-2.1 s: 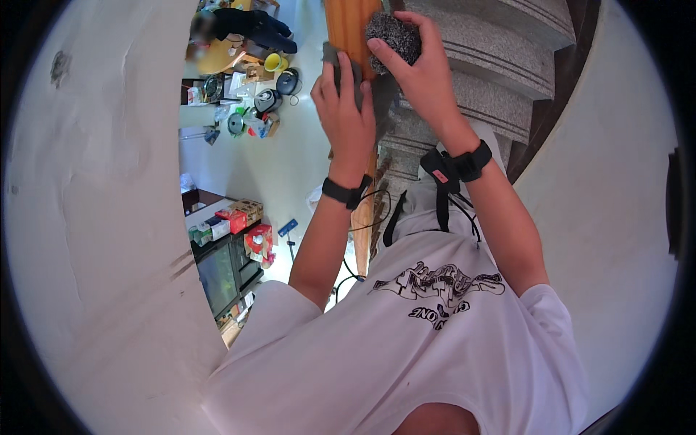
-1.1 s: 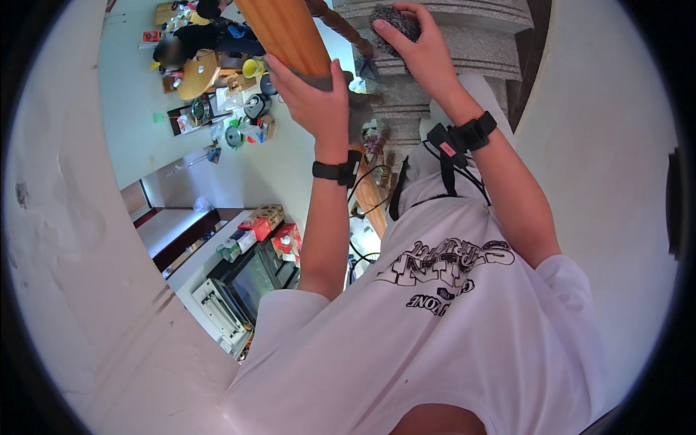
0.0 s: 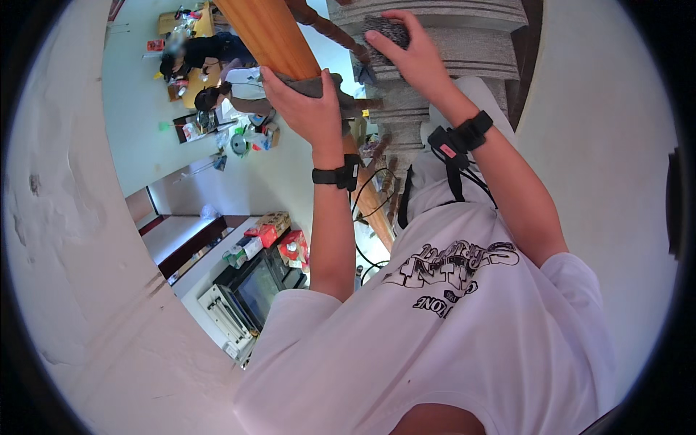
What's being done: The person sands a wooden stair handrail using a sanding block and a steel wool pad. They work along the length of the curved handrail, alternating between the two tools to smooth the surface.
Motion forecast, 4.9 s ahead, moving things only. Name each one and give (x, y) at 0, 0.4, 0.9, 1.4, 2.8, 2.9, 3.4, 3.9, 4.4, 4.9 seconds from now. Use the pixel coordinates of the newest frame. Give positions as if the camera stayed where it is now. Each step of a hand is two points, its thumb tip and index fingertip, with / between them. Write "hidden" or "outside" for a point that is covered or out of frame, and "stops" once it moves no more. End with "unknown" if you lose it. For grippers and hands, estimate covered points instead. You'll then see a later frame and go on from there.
gray cloth: (311, 87) (309, 89) (310, 91) (310, 92) (311, 92) (310, 91) (308, 71) (306, 67) (330, 118) (326, 129)
steel wool pad: (386, 35) (326, 45) (324, 38) (327, 54) (271, 18) (278, 26) (356, 5) (395, 52) (403, 67) (411, 71)
left hand: (328, 72)/(262, 69) (328, 75)/(270, 71) (328, 76)/(271, 71) (329, 75)/(272, 72) (331, 78)/(276, 72) (331, 75)/(273, 70) (324, 60)/(257, 56) (330, 52)/(249, 46) (350, 102)/(292, 104) (341, 109)/(292, 123)
right hand: (368, 38)/(382, 18) (314, 46)/(314, 33) (314, 39)/(317, 31) (318, 54)/(319, 47) (252, 19)/outside (272, 35)/(274, 6) (343, 0)/outside (379, 31)/(385, 26) (384, 49)/(390, 44) (392, 57)/(394, 50)

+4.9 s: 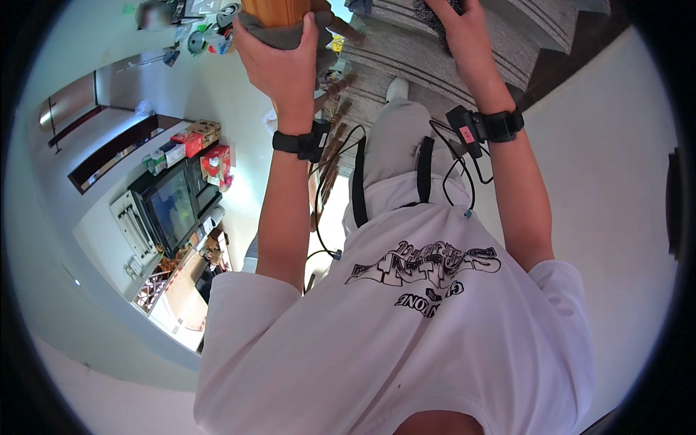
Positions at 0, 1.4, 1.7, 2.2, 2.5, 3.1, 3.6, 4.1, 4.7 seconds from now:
gray cloth: (283, 37) (292, 89) (292, 88) (295, 95) (298, 110) (315, 77) (302, 126) (313, 81) (303, 101)
steel wool pad: (442, 14) (439, 64) (422, 55) (400, 63) (390, 76) (375, 77) (370, 76) (358, 69) (337, 76)
left hand: (317, 17)/(239, 15) (311, 70)/(255, 71) (314, 71)/(256, 70) (319, 88)/(265, 61) (320, 102)/(267, 79) (331, 28)/outside (320, 115)/(270, 96) (321, 4)/outside (323, 100)/(263, 68)
right hand: outside (432, 53)/(437, 41) (412, 47)/(418, 33) (386, 52)/(399, 39) (377, 66)/(392, 53) (364, 69)/(377, 57) (354, 72)/(366, 58) (348, 61)/(358, 51) (330, 69)/(339, 54)

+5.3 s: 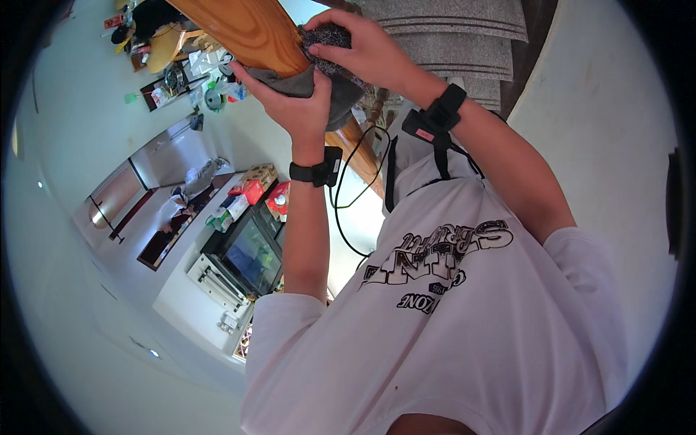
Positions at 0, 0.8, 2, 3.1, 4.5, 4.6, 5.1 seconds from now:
gray cloth: (304, 85) (307, 98) (310, 95) (296, 61) (359, 160) (359, 159) (373, 176)
steel wool pad: (328, 48) (327, 54) (320, 40) (371, 44) (408, 104) (392, 110) (381, 144)
left hand: (320, 69)/(231, 65) (294, 92)/(238, 67) (291, 94)/(238, 67) outside (368, 145)/(330, 154) (368, 146)/(330, 156) (382, 163)/(353, 168)
right hand: (312, 51)/(309, 28) (313, 56)/(312, 32) (307, 40)/(309, 22) (363, 34)/(364, 19) (361, 89)/(356, 66) (347, 103)/(343, 76) (342, 144)/(341, 121)

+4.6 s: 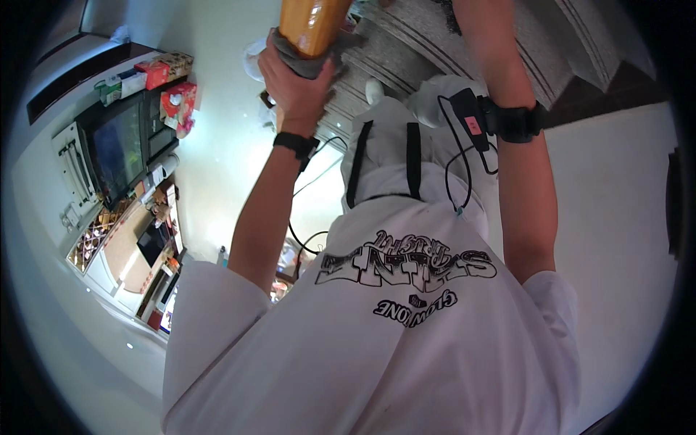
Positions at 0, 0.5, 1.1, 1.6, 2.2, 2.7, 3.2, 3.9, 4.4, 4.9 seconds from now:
gray cloth: (307, 66) (302, 108) (297, 57) (340, 36) (304, 98) (307, 97) (310, 92) stops
steel wool pad: (450, 15) (374, 52) (394, 1) outside (380, 13) (318, 65) (345, 33) (344, 39) (343, 34) (335, 48)
left hand: (331, 59)/(273, 35) (324, 99)/(282, 82) (308, 32)/(292, 18) outside (291, 88)/(291, 79) (294, 89)/(294, 79) (300, 85)/(298, 75) (296, 84)/(295, 75) stops
right hand: outside (323, 5)/outside outside outside outside (324, 59)/(308, 47) (346, 46)/(330, 35) (345, 44)/(339, 32) (342, 42)/(337, 30) (336, 55)/(329, 42)

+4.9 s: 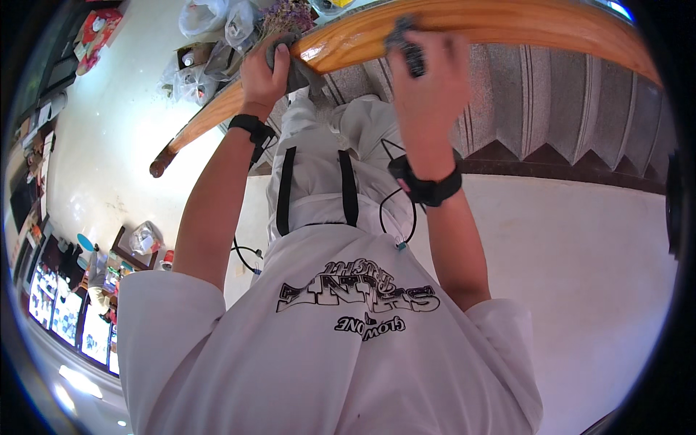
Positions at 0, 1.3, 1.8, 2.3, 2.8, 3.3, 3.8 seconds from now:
gray cloth: (294, 63) (333, 41) (401, 23) (323, 43) (322, 46) (357, 38) (245, 81)
steel wool pad: (408, 47) (561, 15) (561, 18) (561, 22) (555, 15) (548, 13) (542, 11)
left hand: (283, 46)/(285, 35) (447, 24)/outside (435, 16)/outside (336, 23)/(329, 1) (329, 35)/(325, 25) (383, 25)/(366, 12) (299, 61)/(286, 52)
right hand: (397, 51)/(412, 38) outside unknown

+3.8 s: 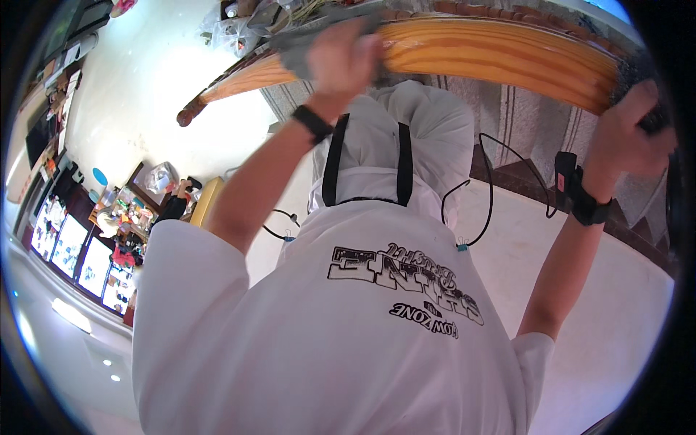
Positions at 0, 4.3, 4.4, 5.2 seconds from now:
gray cloth: (310, 46) (310, 39) (310, 37) (278, 53)
steel wool pad: (642, 94) (542, 16) (530, 9) (299, 35)
left hand: (378, 39)/(363, 24) (314, 44)/(311, 26) (313, 43)/(310, 26) (273, 48)/(276, 41)

